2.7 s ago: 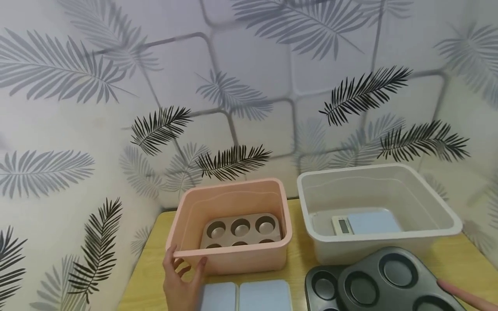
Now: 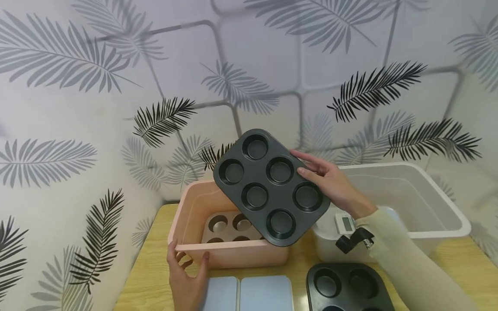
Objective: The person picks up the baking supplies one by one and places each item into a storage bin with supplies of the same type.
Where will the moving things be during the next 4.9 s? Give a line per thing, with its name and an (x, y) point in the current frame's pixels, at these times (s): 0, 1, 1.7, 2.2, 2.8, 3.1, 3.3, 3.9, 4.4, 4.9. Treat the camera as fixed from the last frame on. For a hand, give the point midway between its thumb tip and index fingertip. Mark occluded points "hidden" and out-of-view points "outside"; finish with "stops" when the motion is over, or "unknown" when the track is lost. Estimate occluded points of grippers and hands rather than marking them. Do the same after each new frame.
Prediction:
black six-cup muffin pan: (268, 184) (243, 197) (241, 215) (239, 223) (237, 224) (238, 223) (243, 231) stops
right hand: (293, 161) (255, 170) (245, 185) (242, 193) (244, 196) (244, 195) (241, 196) (243, 198) (247, 200) (253, 200)

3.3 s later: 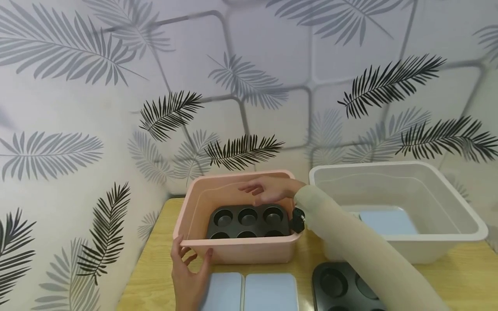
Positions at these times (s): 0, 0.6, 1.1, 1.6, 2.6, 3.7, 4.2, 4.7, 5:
right hand: (247, 193) (249, 195) (253, 197) (259, 198) (292, 213) (346, 241) (366, 252) (380, 262) (380, 267)

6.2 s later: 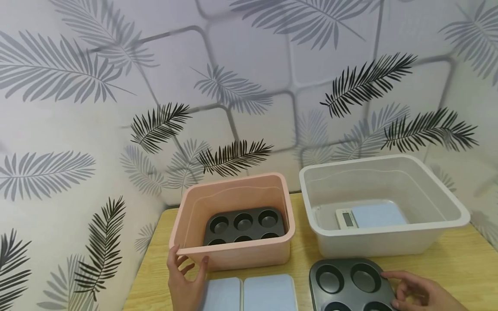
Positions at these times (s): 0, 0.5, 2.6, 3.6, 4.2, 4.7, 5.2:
black six-cup muffin pan: (356, 304) (356, 304) (363, 303) (361, 300) (344, 274) (316, 241) (285, 207)
right hand: (378, 277) (384, 282) (383, 268) (383, 257) (361, 226) (337, 199) (305, 169)

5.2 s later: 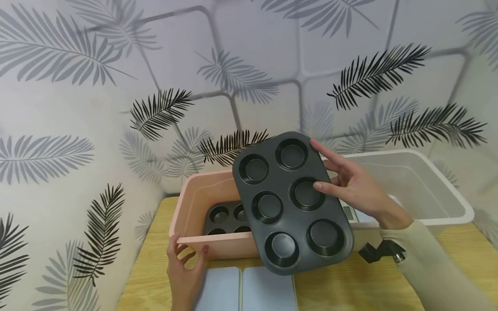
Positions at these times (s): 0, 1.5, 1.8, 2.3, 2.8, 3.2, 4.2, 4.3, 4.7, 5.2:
black six-cup muffin pan: (288, 200) (246, 179) (240, 188) (237, 205) (238, 218) (244, 221) stops
left hand: (199, 233) (198, 234) (199, 233) (197, 233) (198, 233) (198, 232) (198, 233) (198, 233) (197, 235) (191, 242)
right hand: (310, 163) (253, 148) (239, 156) (225, 175) (223, 191) (225, 189) (253, 189) (256, 189) (273, 190) (301, 175)

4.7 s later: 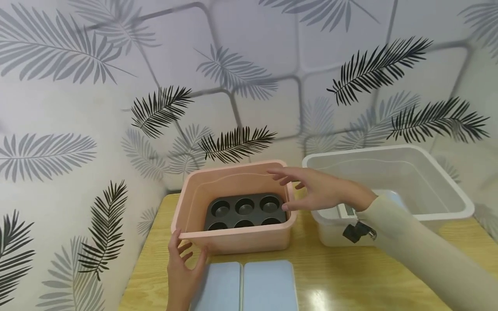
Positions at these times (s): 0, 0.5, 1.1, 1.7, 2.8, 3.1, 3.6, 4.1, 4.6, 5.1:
left hand: (199, 231) (192, 238) (203, 255) (207, 263) (210, 275) (210, 274) (212, 270) (209, 270) (207, 268) (208, 258)
right hand: (273, 186) (300, 171) (339, 165) (371, 172) (417, 189) (424, 194) stops

